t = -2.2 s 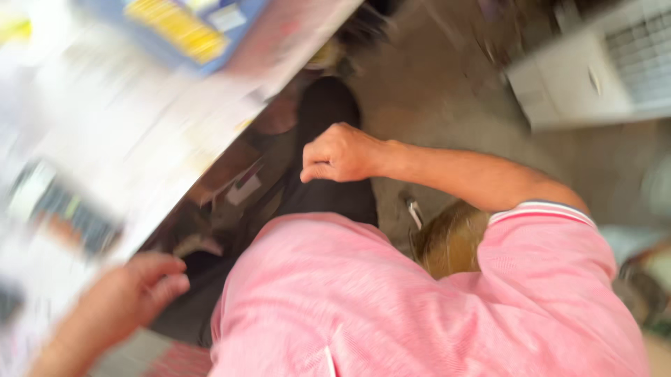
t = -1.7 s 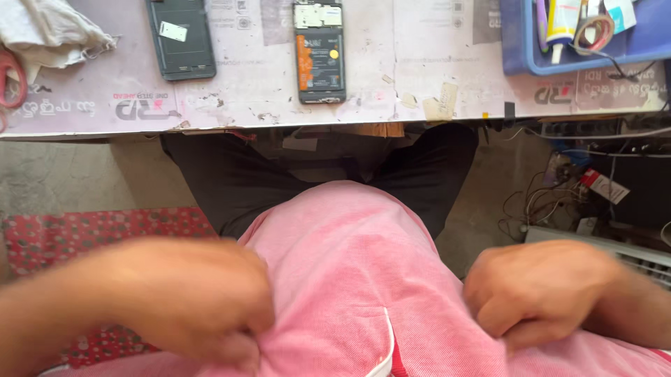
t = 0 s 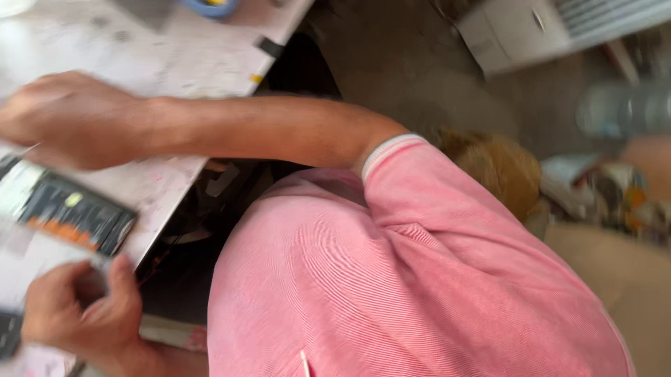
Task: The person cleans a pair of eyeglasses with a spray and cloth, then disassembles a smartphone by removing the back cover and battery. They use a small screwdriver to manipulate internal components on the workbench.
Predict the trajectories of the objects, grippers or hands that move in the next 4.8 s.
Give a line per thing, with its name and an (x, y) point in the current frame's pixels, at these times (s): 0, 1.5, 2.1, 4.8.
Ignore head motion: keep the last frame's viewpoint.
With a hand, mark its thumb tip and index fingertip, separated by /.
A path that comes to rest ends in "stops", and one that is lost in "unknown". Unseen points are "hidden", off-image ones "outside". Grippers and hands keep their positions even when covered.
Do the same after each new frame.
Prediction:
opened smartphone with exposed battery: (65, 207) (48, 183) (61, 174) (69, 182)
left hand: (126, 259)/(99, 279) (109, 209)/outside (82, 184)/(16, 174) (83, 198)/(31, 192)
right hand: outside (38, 109)/(33, 102) (46, 98)/(32, 97) unknown

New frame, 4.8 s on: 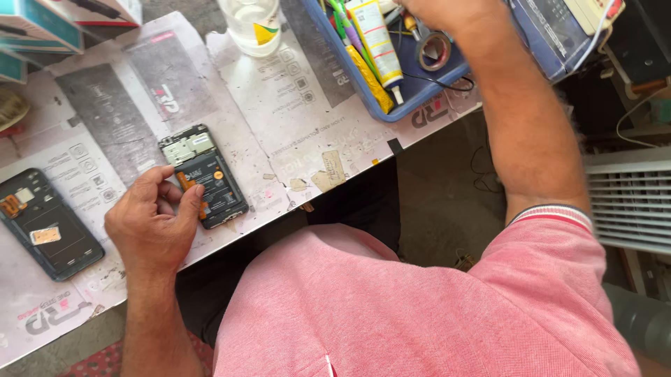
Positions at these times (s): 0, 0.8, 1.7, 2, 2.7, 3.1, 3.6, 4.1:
small green screwdriver: hidden (311, 134) (230, 88) (244, 80) (246, 90) (257, 86) (246, 102) (249, 104)
left hand: (198, 188)/(173, 169) (216, 182)/(184, 170) (211, 189)/(166, 137) (212, 180)/(173, 146) (214, 192)/(171, 156) (211, 189)/(167, 145) (206, 184)/(171, 135) (206, 185)/(170, 135)

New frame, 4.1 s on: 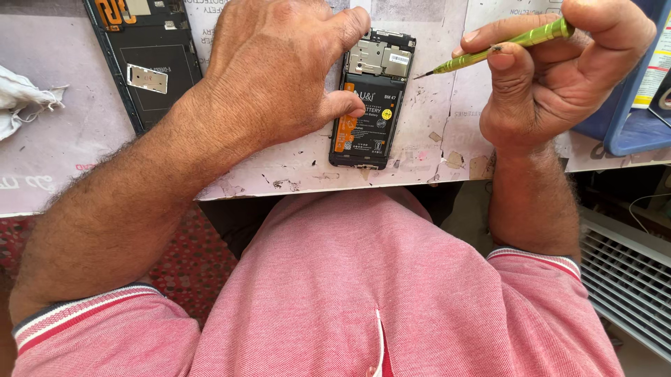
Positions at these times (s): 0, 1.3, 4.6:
opened smartphone with exposed battery: (372, 99) (374, 98) (364, 85)
small green screwdriver: (493, 51) (484, 59) (438, 95)
left hand: (358, 110)/(358, 24) (360, 105)/outside (329, 96)/(295, 72)
right hand: (495, 56)/(574, 9) (486, 70)/(563, 28) (461, 84)/(527, 53)

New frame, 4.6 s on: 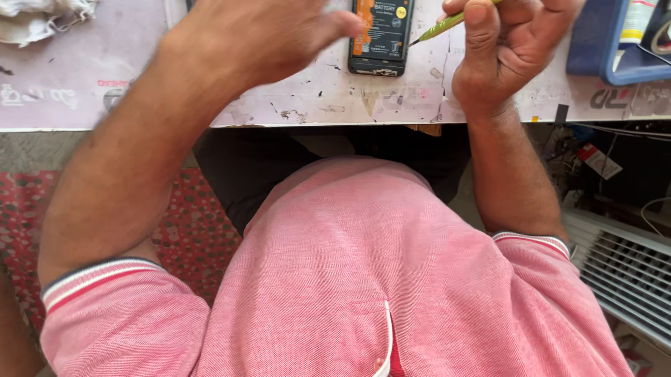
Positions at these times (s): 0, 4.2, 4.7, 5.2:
small green screwdriver: (453, 21) (431, 48) stops
right hand: (475, 6)/outside (432, 60)/(446, 35) (436, 66)/(454, 38) (433, 70)/(452, 37)

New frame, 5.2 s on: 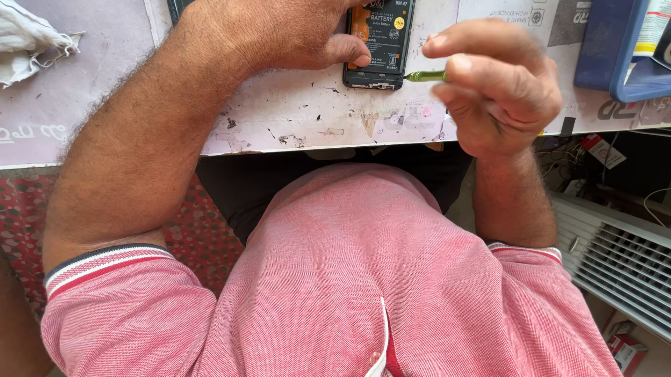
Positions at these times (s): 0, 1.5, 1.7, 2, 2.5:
small green screwdriver: (434, 76) (413, 104) (449, 55) (472, 32) (473, 14)
right hand: (432, 95)/(452, 65) (405, 106)/(435, 91) (438, 68)/(484, 33) (471, 45)/outside outside

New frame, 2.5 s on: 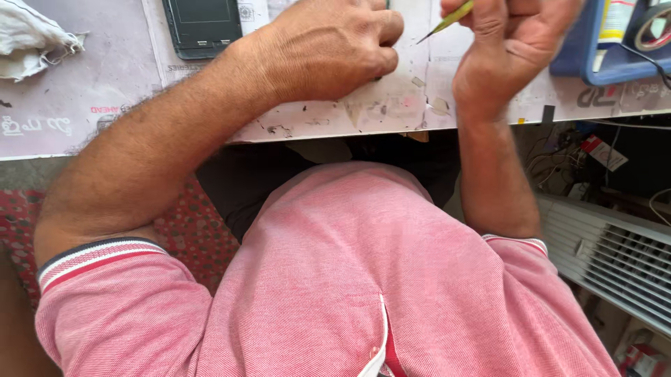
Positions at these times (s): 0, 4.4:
small green screwdriver: (457, 15) (421, 68)
left hand: (372, 71)/(363, 66) (347, 74)/(359, 21)
right hand: outside (418, 80)/(432, 55)

